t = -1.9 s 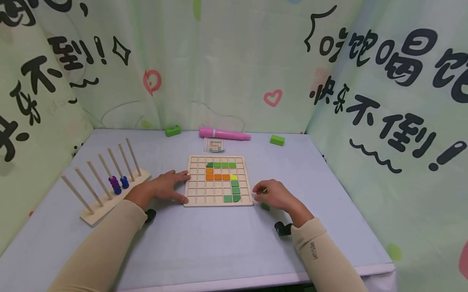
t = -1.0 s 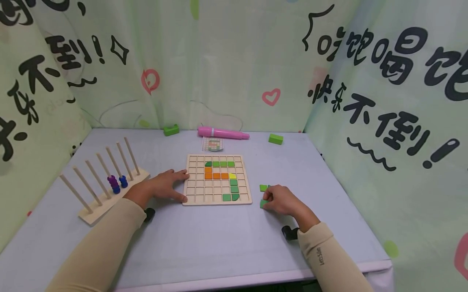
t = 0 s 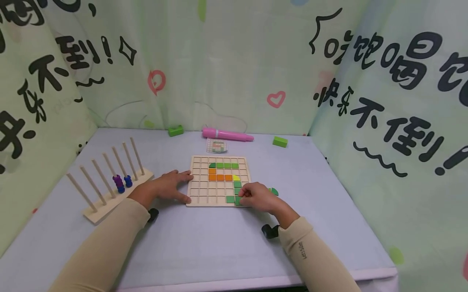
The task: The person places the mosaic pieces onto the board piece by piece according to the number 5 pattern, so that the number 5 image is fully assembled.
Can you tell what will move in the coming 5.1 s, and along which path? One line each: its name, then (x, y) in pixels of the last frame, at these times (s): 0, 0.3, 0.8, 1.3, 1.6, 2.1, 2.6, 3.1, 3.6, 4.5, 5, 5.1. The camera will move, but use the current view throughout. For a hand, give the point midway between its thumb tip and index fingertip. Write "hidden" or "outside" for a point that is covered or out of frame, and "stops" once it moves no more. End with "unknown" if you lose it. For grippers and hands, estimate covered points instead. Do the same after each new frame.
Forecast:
green square tile: (238, 200) (225, 198) (220, 199) stops
dark green quarter-circle tile: (275, 191) (275, 191) (275, 191) (275, 191) (275, 191) (275, 191) (275, 191) (274, 191) (272, 191) (251, 188) (234, 191) (230, 192)
right hand: (246, 199) (234, 196) (229, 196) (228, 198) (228, 197) (246, 193) (276, 189) (279, 191) (278, 190) (258, 188) (239, 190) (235, 190)

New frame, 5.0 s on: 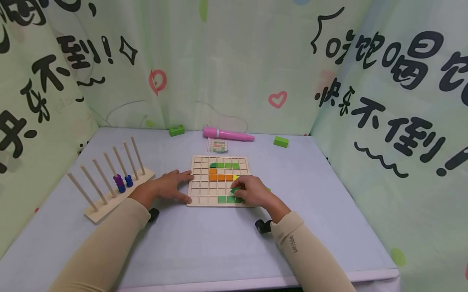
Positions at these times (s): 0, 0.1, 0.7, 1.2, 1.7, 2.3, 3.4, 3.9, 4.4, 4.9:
dark green quarter-circle tile: (235, 191) (230, 192) (212, 195) (211, 198) stops
lime green square tile: (268, 190) (268, 190) (268, 190) (268, 190) (268, 190) hidden (266, 189) (262, 188) (244, 187) (220, 189)
right hand: (239, 190) (235, 190) (219, 194) (219, 196) (220, 196) (238, 188) (272, 190) (269, 186) (251, 184) (229, 187)

